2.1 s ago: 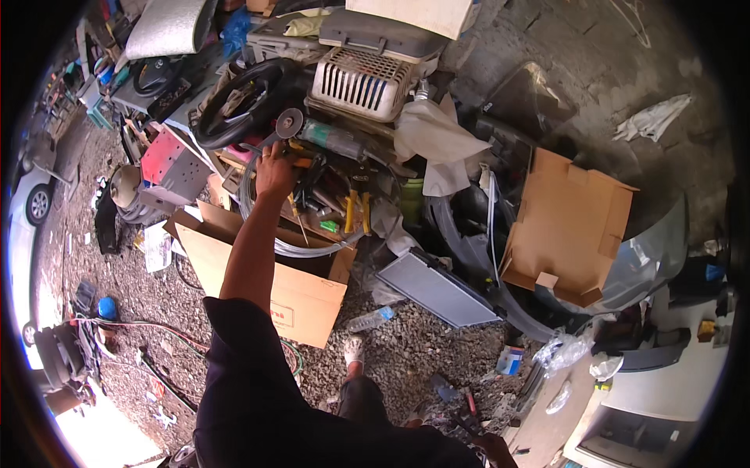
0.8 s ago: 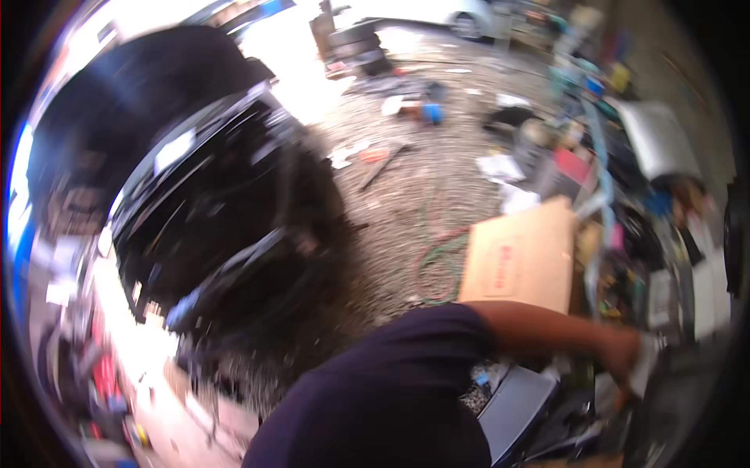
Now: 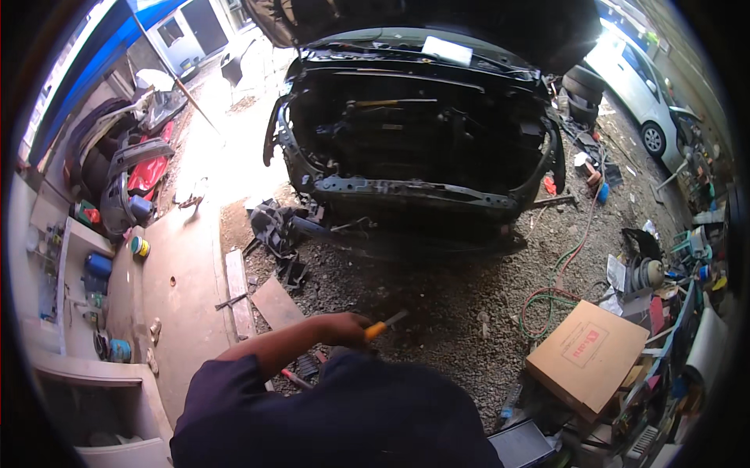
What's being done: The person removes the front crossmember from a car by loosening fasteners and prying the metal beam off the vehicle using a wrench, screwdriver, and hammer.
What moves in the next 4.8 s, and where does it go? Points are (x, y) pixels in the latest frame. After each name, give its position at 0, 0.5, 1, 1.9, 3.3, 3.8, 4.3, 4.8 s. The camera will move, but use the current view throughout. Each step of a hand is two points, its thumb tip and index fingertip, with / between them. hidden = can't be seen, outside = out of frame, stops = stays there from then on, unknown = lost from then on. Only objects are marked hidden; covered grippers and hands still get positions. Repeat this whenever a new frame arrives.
yellow-handled screwdriver: (382, 326) (304, 218) (314, 207) (313, 210) (310, 205) stops
black ratchet wrench with socket extension: hidden hidden (438, 303) (378, 285) (370, 271) (324, 215) (315, 214) (324, 225)
left hand: (370, 343)/(379, 332) (308, 222)/(306, 226) (316, 206)/(316, 212) (315, 209)/(314, 219) (316, 205)/(313, 213) (319, 214)/(314, 217) (320, 208)/(317, 218) (326, 201)/(325, 211)
right hand: (470, 413)/(473, 420) (406, 341)/(421, 347) (425, 307)/(441, 313) (363, 279)/(379, 291) (354, 263)/(372, 279) (310, 215)/(327, 222) (300, 213)/(319, 220) (310, 222)/(329, 228)

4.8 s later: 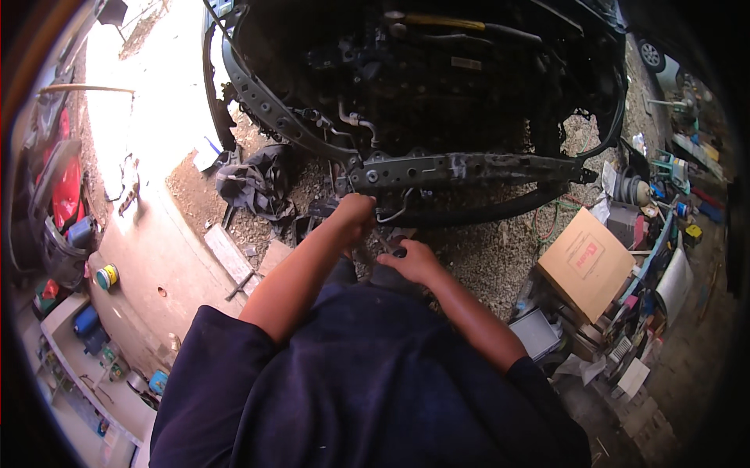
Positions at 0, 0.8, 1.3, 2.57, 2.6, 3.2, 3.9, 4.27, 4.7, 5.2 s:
black ratchet wrench with socket extension: (397, 252) (418, 253) (371, 231) (370, 181) (374, 181) (354, 173) (356, 181) stops
left hand: (375, 198)/(375, 210) (364, 217)/(357, 223) (378, 217)/(355, 225) (367, 217)/(361, 220) (371, 215)/(364, 220) (376, 205)/(369, 213) stops
right hand: (381, 259)/(399, 245) (401, 259)/(419, 247) (353, 242)/(371, 226) (377, 189)/(373, 176) (378, 186)/(373, 172) (359, 179)/(355, 172) stops

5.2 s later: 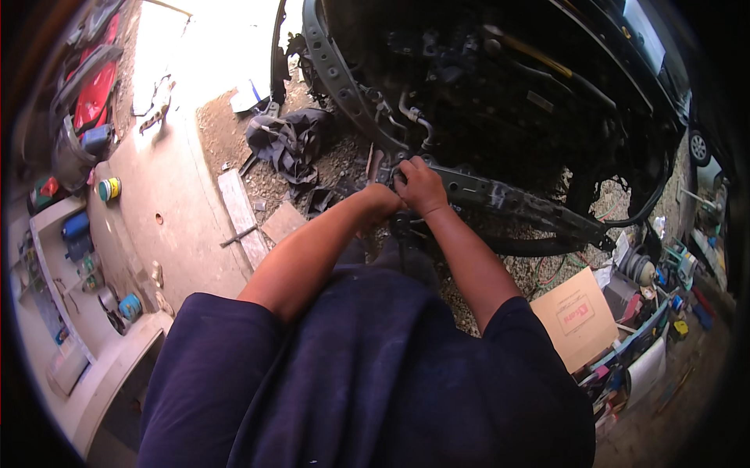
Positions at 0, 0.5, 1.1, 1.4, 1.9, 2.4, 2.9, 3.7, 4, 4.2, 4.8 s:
black ratchet wrench with socket extension: (398, 174) (395, 175) (394, 174) (397, 174) (396, 174) (392, 178) (393, 178) (399, 223) (417, 233) (437, 241) (450, 243)
left hand: (407, 208)/(393, 213) (405, 207)/(392, 211) (403, 208)/(394, 213) (403, 211)/(394, 214) (403, 208)/(394, 213) (383, 215)/(389, 214) (394, 214)/(389, 215) (376, 216)/(396, 211) (399, 205)/(393, 208) (379, 216)/(388, 212) (380, 214)/(390, 213)
right hand: (398, 177)/(400, 169) (395, 177)/(400, 169) (396, 177)/(400, 169) (398, 178)/(400, 169) (397, 178)/(401, 169) (394, 178)/(397, 171) (394, 177)/(399, 172) (388, 238)/(398, 212) (416, 245)/(420, 222) (442, 253)/(439, 230) (449, 253)/(451, 223)

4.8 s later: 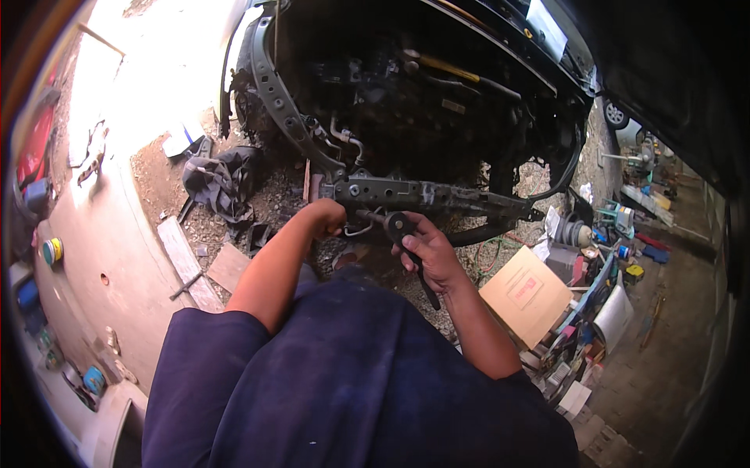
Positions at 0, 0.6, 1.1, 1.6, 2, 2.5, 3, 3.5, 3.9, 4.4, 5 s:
black ratchet wrench with socket extension: (402, 232) (385, 195) (374, 200) (364, 190) (365, 185) (358, 188) (352, 191) (342, 192) (336, 188) (389, 152) (350, 187)
left hand: (328, 230)/(336, 228) (332, 232)/(337, 230) (339, 231)/(344, 230) (337, 232)/(342, 229) (339, 232)/(341, 229) (343, 227)/(349, 227) (339, 231)/(340, 226) (351, 223)/(351, 230) (336, 236)/(336, 233) (331, 239)/(329, 233) (346, 237)/(345, 230)
right hand: (404, 239)/(399, 216) (394, 203)/(385, 186) (362, 211)/(374, 190) (361, 198)/(365, 180) (365, 192)/(363, 177) (360, 195)/(364, 181) (363, 197)/(358, 188) (353, 189)/(359, 176) (358, 193)/(344, 176) (356, 193)/(346, 179) (364, 194)/(354, 186)

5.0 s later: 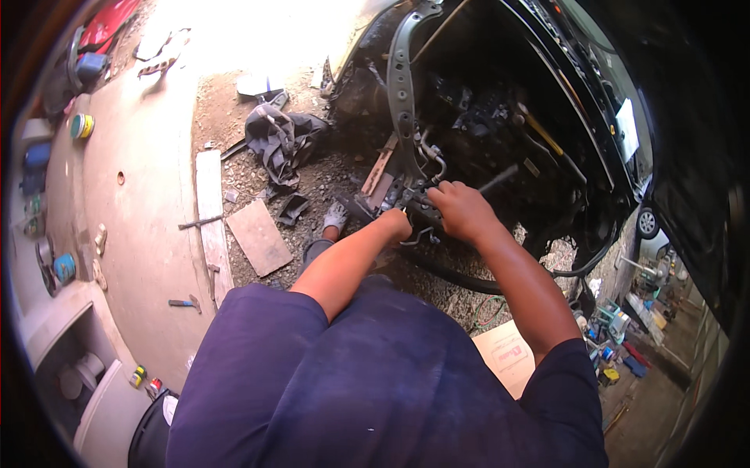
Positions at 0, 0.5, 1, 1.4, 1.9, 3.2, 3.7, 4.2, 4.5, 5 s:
black ratchet wrench with socket extension: (436, 199) (444, 208) (430, 215) (448, 216) (452, 207) (452, 213) (427, 195) (434, 195) (434, 189) (436, 197)
right hand: (446, 210)/(440, 199) (444, 183)/(448, 182) (446, 236)/(434, 199) (468, 230)/(447, 197) (439, 218)/(463, 216) (434, 226)/(437, 216) (437, 214)/(437, 202) (438, 211)/(437, 203) (436, 209)/(436, 201) (440, 206)/(443, 199)

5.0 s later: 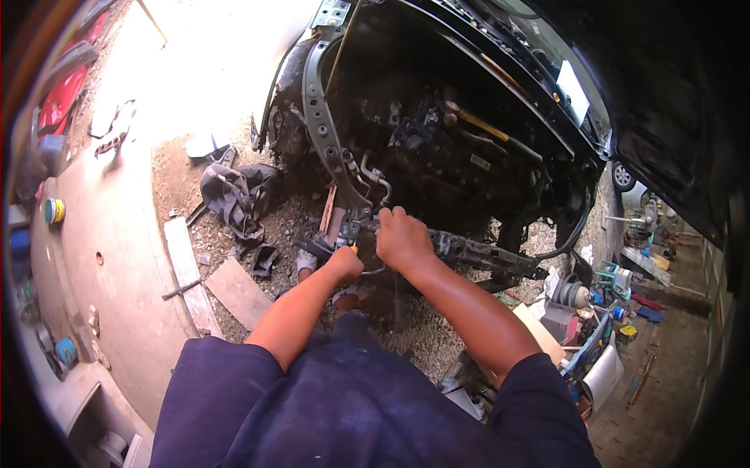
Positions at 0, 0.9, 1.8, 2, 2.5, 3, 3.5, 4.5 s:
yellow-handled screwdriver: (354, 247) (355, 251) (352, 251) (355, 251) (346, 254) (337, 245) (326, 231) (392, 208)
black ratchet wrench with socket extension: (379, 225) (378, 227) (368, 224) (373, 222) (371, 228) (369, 233) (366, 240) hidden
left hand: (351, 280)/(349, 272) (354, 275)/(350, 271) (357, 267)/(352, 268) (356, 274)/(350, 270) (357, 266)/(350, 264) (361, 264)/(363, 258) (333, 241)/(324, 213) (371, 241)/(379, 224)
right hand: (385, 233)/(385, 225) (387, 231)/(391, 223) (382, 232)/(384, 225) (383, 231)/(385, 226) (369, 228)/(373, 221) (369, 227)/(371, 217) (378, 235)/(391, 209) (376, 244)/(377, 231)

